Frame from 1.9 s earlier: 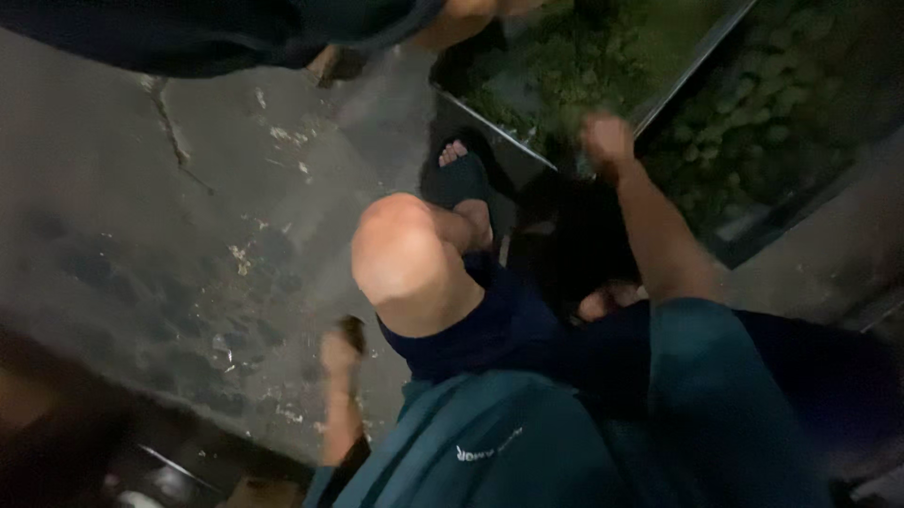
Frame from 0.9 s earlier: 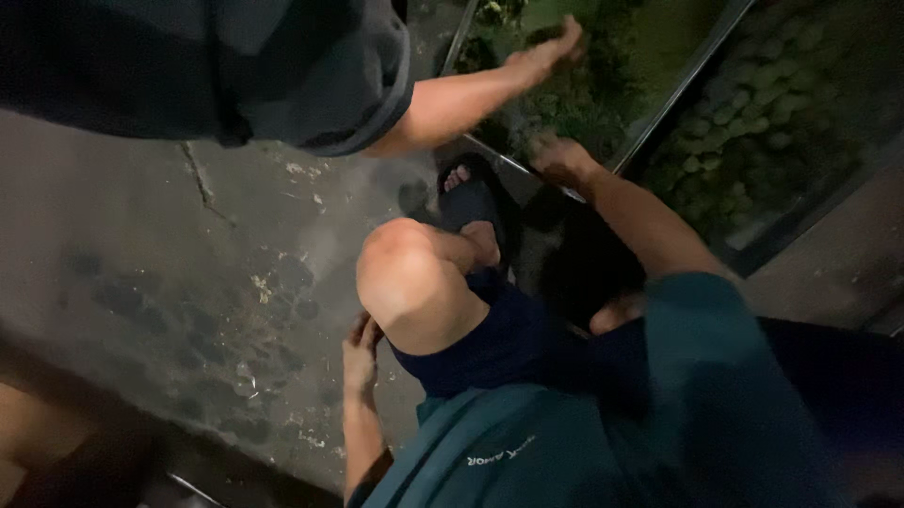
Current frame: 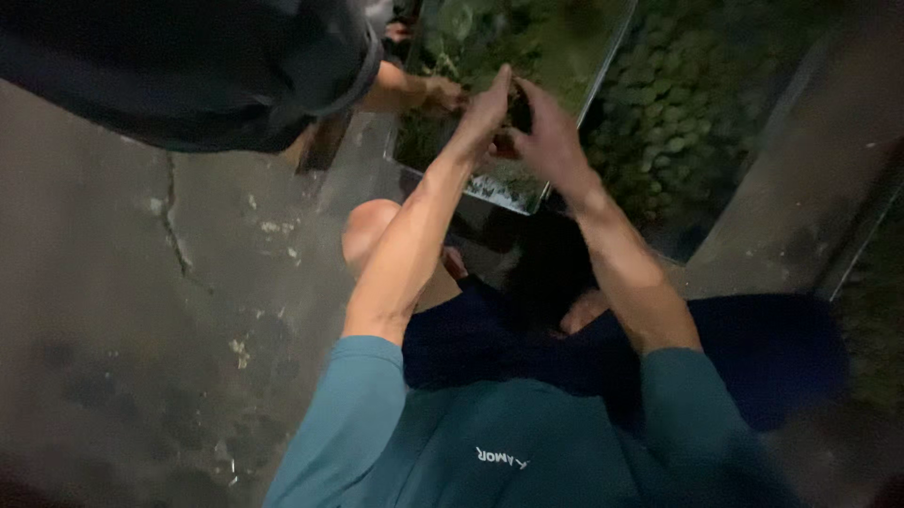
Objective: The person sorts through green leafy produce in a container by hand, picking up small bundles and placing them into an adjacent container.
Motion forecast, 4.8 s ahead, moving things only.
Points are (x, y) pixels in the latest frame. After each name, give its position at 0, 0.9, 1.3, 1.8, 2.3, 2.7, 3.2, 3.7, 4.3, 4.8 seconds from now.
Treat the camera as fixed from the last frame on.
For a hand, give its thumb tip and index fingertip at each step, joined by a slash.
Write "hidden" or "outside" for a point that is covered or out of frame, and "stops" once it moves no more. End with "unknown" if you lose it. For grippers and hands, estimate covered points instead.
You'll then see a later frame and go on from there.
small clump of green produce: (514, 119) (517, 116) (521, 113) (509, 112) (499, 110) (534, 119) (551, 131) (559, 140) (556, 145) hidden
left hand: (505, 64)/(514, 90) (506, 101)/(497, 108) (507, 102)/(490, 103) (499, 115)/(481, 133) (494, 115)/(483, 109) (494, 107)/(492, 102) (510, 94)/(525, 111) (513, 87)/(514, 116) (513, 84)/(524, 111) (510, 80)/(499, 120)
right hand: (508, 129)/(519, 80) (528, 122)/(540, 115) (527, 120)/(545, 131) (522, 117)/(542, 135) (518, 114)/(519, 115) (549, 107)/(541, 101) (572, 106)/(558, 118) (571, 106)/(563, 138) (568, 111)/(560, 136) (576, 128)/(571, 164)

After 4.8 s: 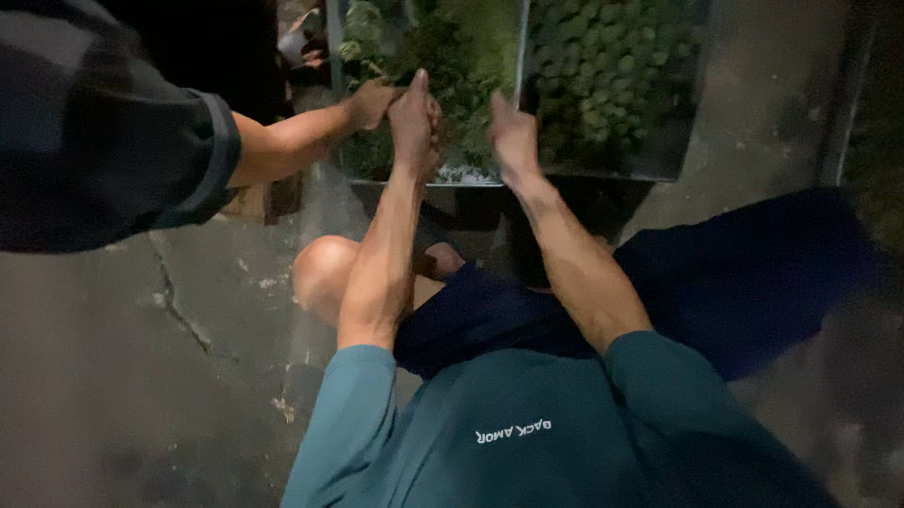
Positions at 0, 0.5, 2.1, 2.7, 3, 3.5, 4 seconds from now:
small clump of green produce: hidden hidden (503, 156) (725, 109) hidden hidden hidden
left hand: (415, 74)/(421, 116) (405, 82)/(415, 117) (404, 92)/(428, 117) (461, 128)/(462, 108) (436, 119)/(433, 96) (436, 114)/(429, 86) (431, 120)/(422, 98)
right hand: (497, 97)/(505, 134) (491, 114)/(493, 145) (505, 118)/(493, 138) (763, 91)/(742, 95) (754, 17)/(742, 16) (451, 111)/(433, 94) (505, 162)/(506, 162)

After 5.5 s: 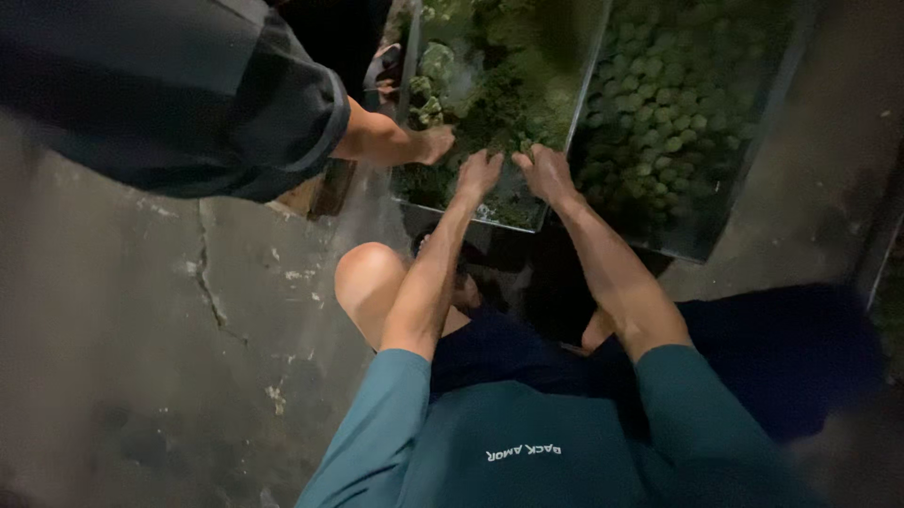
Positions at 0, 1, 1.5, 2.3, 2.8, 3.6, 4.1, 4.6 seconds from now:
small clump of green produce: (520, 148) (518, 161) (524, 153) (552, 153) (544, 153) (544, 164) (549, 162) (544, 168)
small clump of green produce: hidden hidden hidden (503, 152) (500, 157) (489, 156) (484, 162) (490, 164)
left hand: (502, 151)/(486, 149) (507, 144)/(515, 151) (509, 145)/(513, 162) (499, 131)/(508, 142) (491, 129)/(509, 136) (483, 125)/(495, 150) (478, 131)/(493, 152) (479, 135)/(498, 145)
right hand: (518, 160)/(536, 165) (523, 146)/(530, 148) (529, 147)/(539, 147) (558, 125)/(551, 137) (556, 131)/(547, 136) (557, 130)/(546, 150) (559, 139)/(544, 151) (553, 142)/(540, 152)

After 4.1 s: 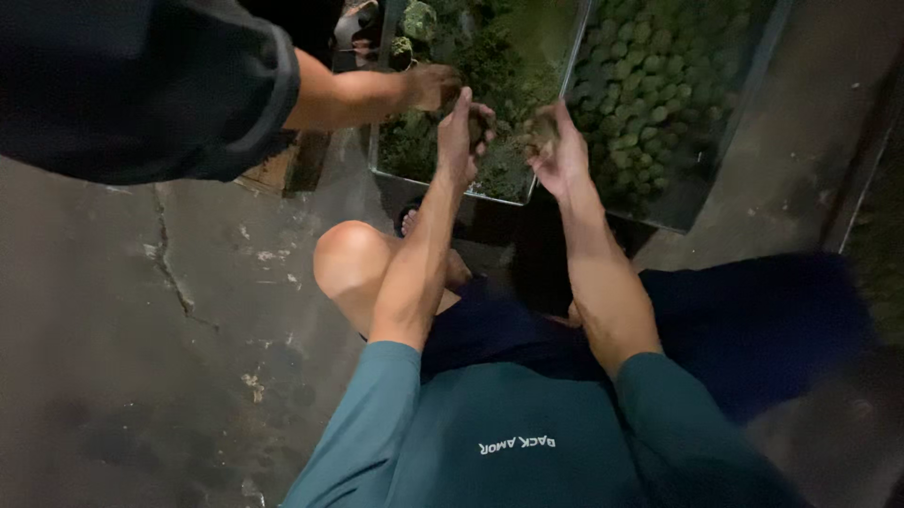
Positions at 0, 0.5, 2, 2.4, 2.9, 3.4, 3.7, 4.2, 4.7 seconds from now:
small clump of green produce: hidden hidden hidden hidden hidden (508, 138) (514, 142) (530, 132) hidden
left hand: (470, 95)/(485, 118) (469, 100)/(490, 110) (500, 109)/(499, 79) (494, 118)/(489, 84) (496, 116)/(491, 83) (493, 107)/(506, 132) (505, 105)/(509, 133) (521, 124)/(518, 142) (522, 118)/(518, 144)
right hand: (556, 104)/(539, 117) (550, 107)/(535, 118) (540, 154)/(544, 152) (479, 165)/(475, 154) (518, 199)/(518, 198) (508, 144)/(506, 121) (518, 162)/(516, 132) (524, 139)/(534, 137) (534, 122)/(557, 121)

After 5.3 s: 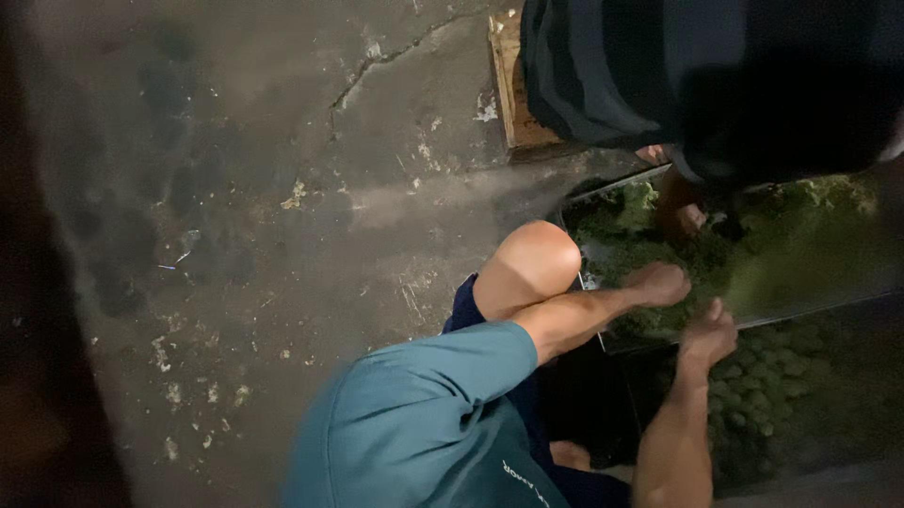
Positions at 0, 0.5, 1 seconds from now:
left hand: (692, 283)/(668, 296) (691, 266)/(672, 285) (708, 277)/(682, 281)
right hand: (718, 302)/(706, 326) (689, 294)/(697, 282) (698, 296)/(701, 299)

